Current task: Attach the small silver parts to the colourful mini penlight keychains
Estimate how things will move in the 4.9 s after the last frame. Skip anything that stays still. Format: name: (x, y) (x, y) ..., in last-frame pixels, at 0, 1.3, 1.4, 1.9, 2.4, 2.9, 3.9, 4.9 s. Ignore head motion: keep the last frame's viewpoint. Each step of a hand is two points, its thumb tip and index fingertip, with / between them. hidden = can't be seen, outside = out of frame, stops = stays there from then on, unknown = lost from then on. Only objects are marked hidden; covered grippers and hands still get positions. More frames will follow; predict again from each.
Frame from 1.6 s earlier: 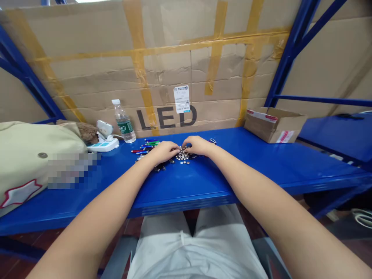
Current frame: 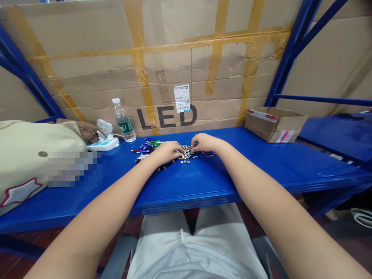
left hand: (182, 154)/(185, 154) (185, 154)/(186, 153) (185, 155)/(187, 154) (186, 155)/(187, 155) (185, 155)/(183, 156) (183, 155)/(183, 155) (180, 160)/(182, 159) (178, 163)/(176, 162)

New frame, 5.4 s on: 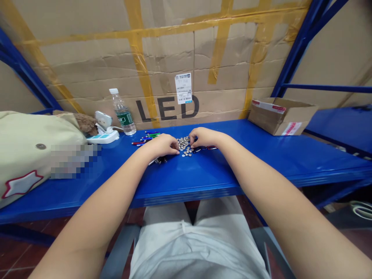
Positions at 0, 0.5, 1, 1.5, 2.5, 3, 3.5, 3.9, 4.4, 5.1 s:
left hand: (178, 153)/(178, 152) (178, 150)/(177, 150) (179, 151)/(179, 150) (181, 151)/(182, 151) (190, 152)/(189, 153) (188, 152)/(187, 152) (187, 151)/(186, 150) (187, 155)/(187, 155) (183, 154)/(184, 153) (186, 145)/(185, 147)
right hand: (193, 147)/(192, 147) (192, 147)/(192, 147) (195, 144)/(193, 144) (191, 152)/(189, 151) (191, 149)/(192, 148) (190, 150)/(193, 149) (191, 151)/(193, 149) (199, 144)/(194, 143) stops

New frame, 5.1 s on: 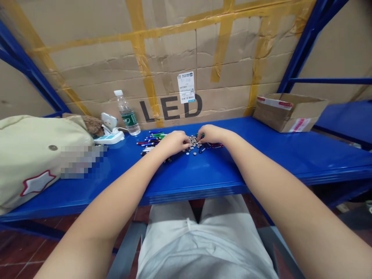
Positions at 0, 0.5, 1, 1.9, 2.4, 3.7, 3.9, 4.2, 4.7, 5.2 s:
pile of small silver discs: (194, 144) (193, 146) (191, 147) (193, 148) (189, 146) (188, 144) (188, 144) (186, 145) (182, 145) (182, 145)
left hand: (190, 144)/(189, 146) (194, 144)/(196, 144) (191, 143)/(195, 143) (195, 146)/(196, 145) (190, 137)/(192, 138) (179, 147)/(179, 148) stops
right hand: (201, 143)/(198, 143) (199, 145)/(198, 143) (200, 147)/(197, 144) (201, 144)/(198, 144) (201, 145)/(199, 146) (199, 146)/(198, 145) (200, 147)/(199, 145) (192, 143)/(192, 142) (187, 147)/(183, 149) (186, 147)/(184, 148)

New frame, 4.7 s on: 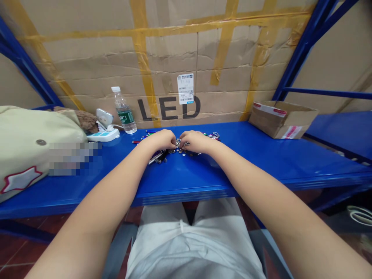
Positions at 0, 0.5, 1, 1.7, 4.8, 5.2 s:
left hand: (174, 148)/(175, 148) (173, 148)/(174, 148) (174, 147)/(176, 148) (175, 151)/(176, 150) (183, 140)/(184, 141) (182, 140)/(182, 141)
right hand: (184, 148)/(180, 149) (183, 148)/(180, 148) (183, 149)/(183, 148) (182, 150)/(180, 148) (185, 140)/(187, 143) (188, 139)/(188, 139)

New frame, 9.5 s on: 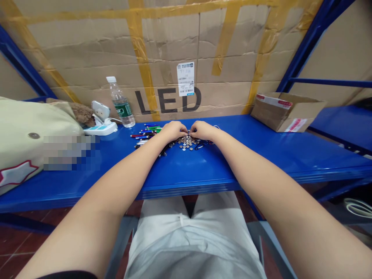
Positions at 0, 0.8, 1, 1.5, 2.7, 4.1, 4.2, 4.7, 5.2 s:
left hand: (185, 134)/(187, 133) (184, 135)/(183, 134) (182, 130)/(182, 130) (186, 132)/(182, 132) (185, 129)/(186, 130) (187, 131)/(187, 131) (187, 131)/(187, 130) (193, 128)/(191, 129) (191, 131)/(192, 131)
right hand: (190, 136)/(191, 135) (189, 137)/(189, 136) (191, 136)/(191, 135) (195, 131)/(194, 130) (195, 134)/(189, 134) (190, 132)/(189, 131) (190, 132)/(190, 132) (197, 127)/(196, 127) (200, 135)/(195, 134)

